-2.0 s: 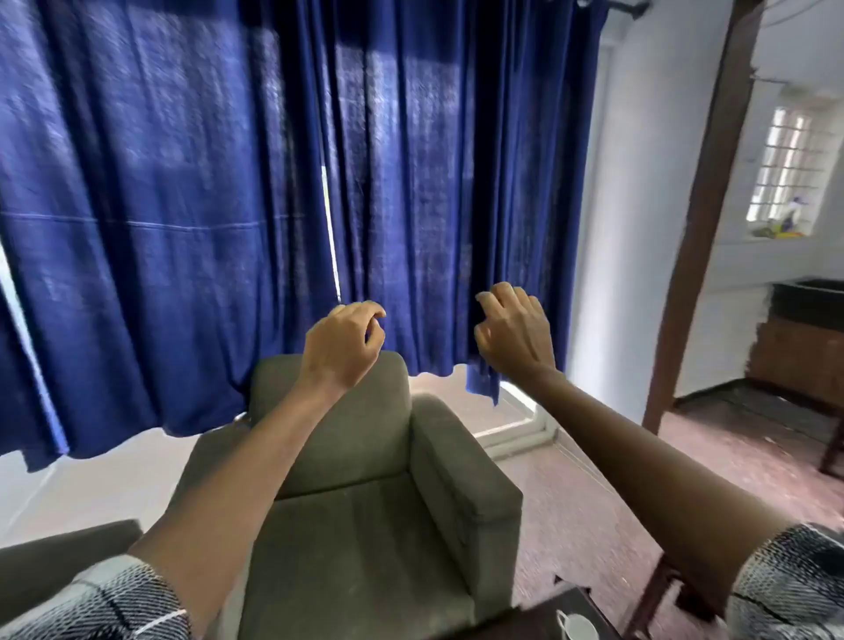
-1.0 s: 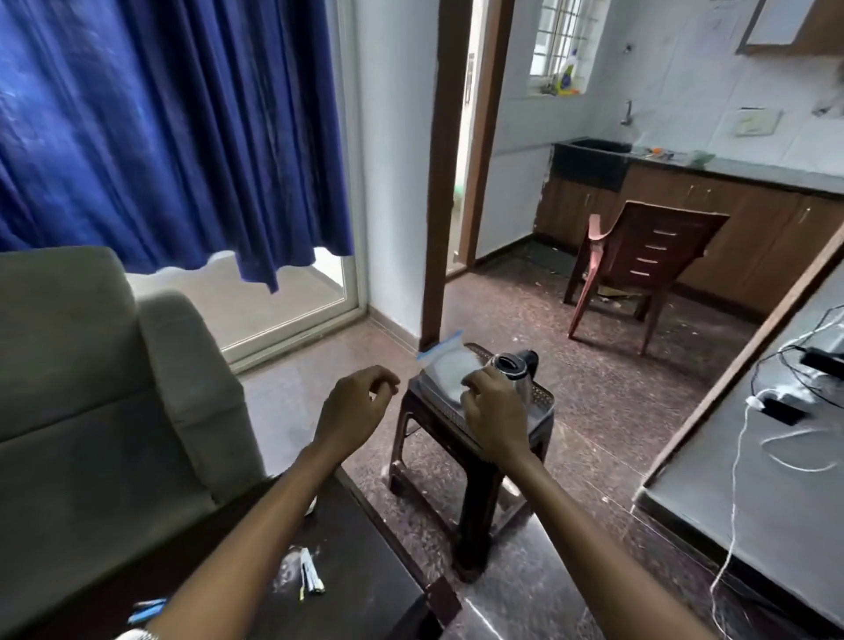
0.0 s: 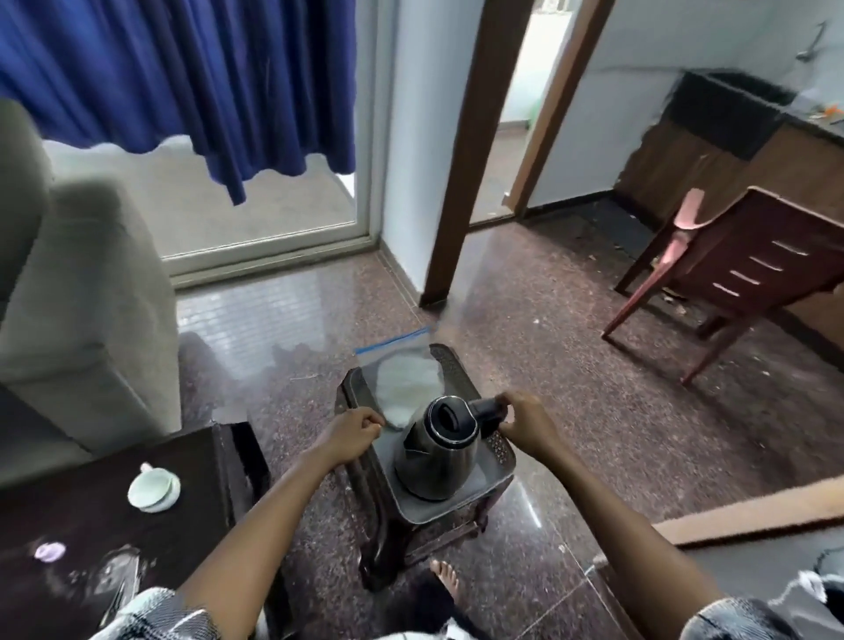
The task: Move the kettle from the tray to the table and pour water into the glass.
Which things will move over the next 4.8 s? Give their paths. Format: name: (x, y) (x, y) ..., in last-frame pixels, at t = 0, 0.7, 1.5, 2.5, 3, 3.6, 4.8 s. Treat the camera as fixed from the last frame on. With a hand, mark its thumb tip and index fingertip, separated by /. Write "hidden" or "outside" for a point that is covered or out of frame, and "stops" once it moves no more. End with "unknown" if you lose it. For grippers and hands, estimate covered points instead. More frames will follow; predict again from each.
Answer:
steel kettle with black handle: (439, 447) (450, 439) (417, 456) outside outside outside outside
left hand: (377, 428)/(383, 431) (408, 444)/(411, 440) (341, 472)/(361, 458) outside unknown
right hand: (504, 428)/(495, 408) (492, 430)/(495, 414) (461, 436)/(467, 415) outside outside outside outside

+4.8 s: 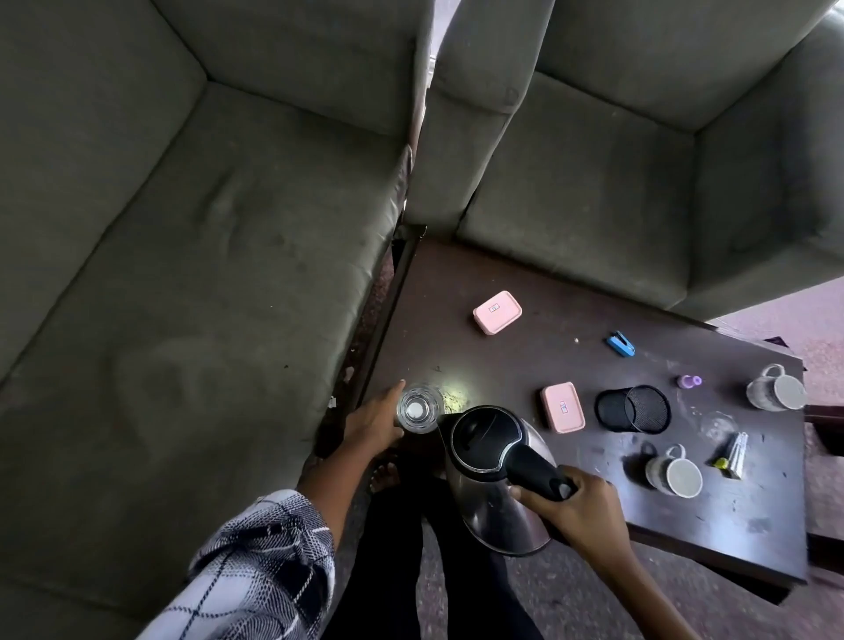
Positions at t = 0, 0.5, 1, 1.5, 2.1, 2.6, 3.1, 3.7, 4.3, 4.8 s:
right hand: (510, 491)/(549, 503) (504, 478)/(548, 496) (492, 463)/(530, 480) (490, 464)/(531, 478) (492, 470)/(534, 483) (492, 466)/(530, 478) (487, 468)/(531, 484) (489, 466)/(532, 483) stops

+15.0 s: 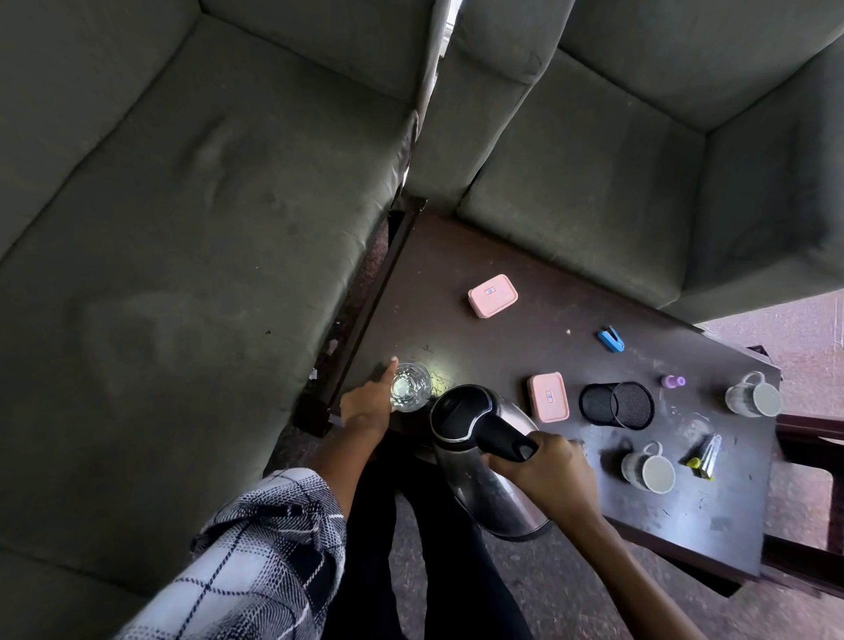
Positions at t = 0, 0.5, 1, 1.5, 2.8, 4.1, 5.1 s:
steel kettle with black handle: (485, 459) (484, 458) (481, 456) (482, 453) (631, 516) outside outside
left hand: (380, 395)/(392, 352) (379, 396)/(391, 353) (381, 396)/(392, 352) (383, 397)/(392, 352) (612, 414)/(629, 419) outside outside
right hand: (484, 451)/(528, 467) (483, 450)/(526, 465) (479, 448)/(522, 462) (479, 450)/(526, 467) (744, 616)/(771, 639) outside outside

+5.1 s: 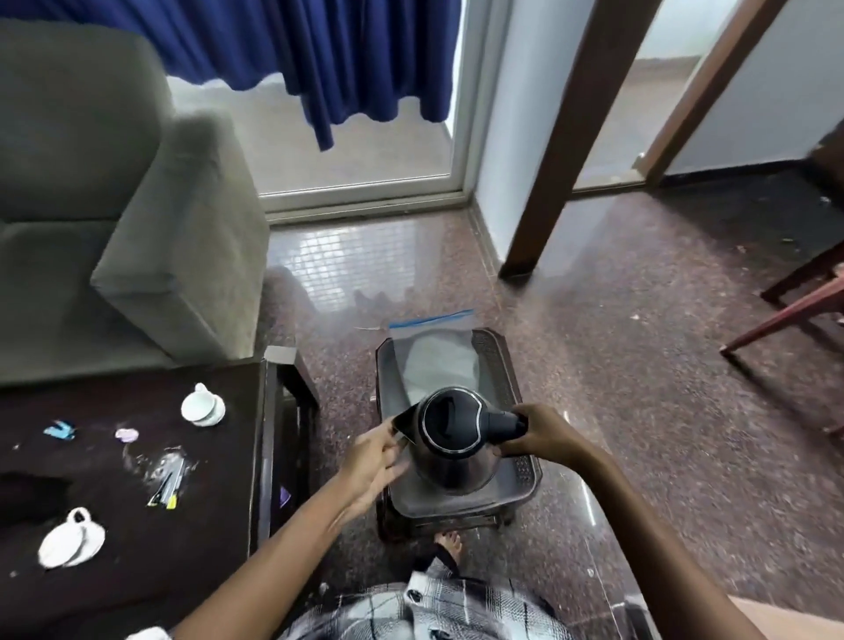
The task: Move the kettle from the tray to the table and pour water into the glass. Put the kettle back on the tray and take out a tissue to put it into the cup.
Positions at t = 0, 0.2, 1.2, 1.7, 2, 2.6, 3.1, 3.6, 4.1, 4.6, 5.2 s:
clear zip bag of tissues with blue seal: (438, 359) (438, 359) (440, 366) (424, 367) (371, 334) (50, 546) outside outside outside outside outside
left hand: (396, 441)/(420, 416) (399, 445)/(415, 420) (416, 384)/(417, 379) (400, 385)/(407, 377) (344, 379)/(349, 368) outside outside outside outside outside outside
right hand: (495, 452)/(510, 441) (492, 451)/(507, 435) (478, 370)/(475, 363) (452, 359)/(451, 358) (408, 330)/(408, 330) (83, 605)/(48, 620) outside outside outside outside outside

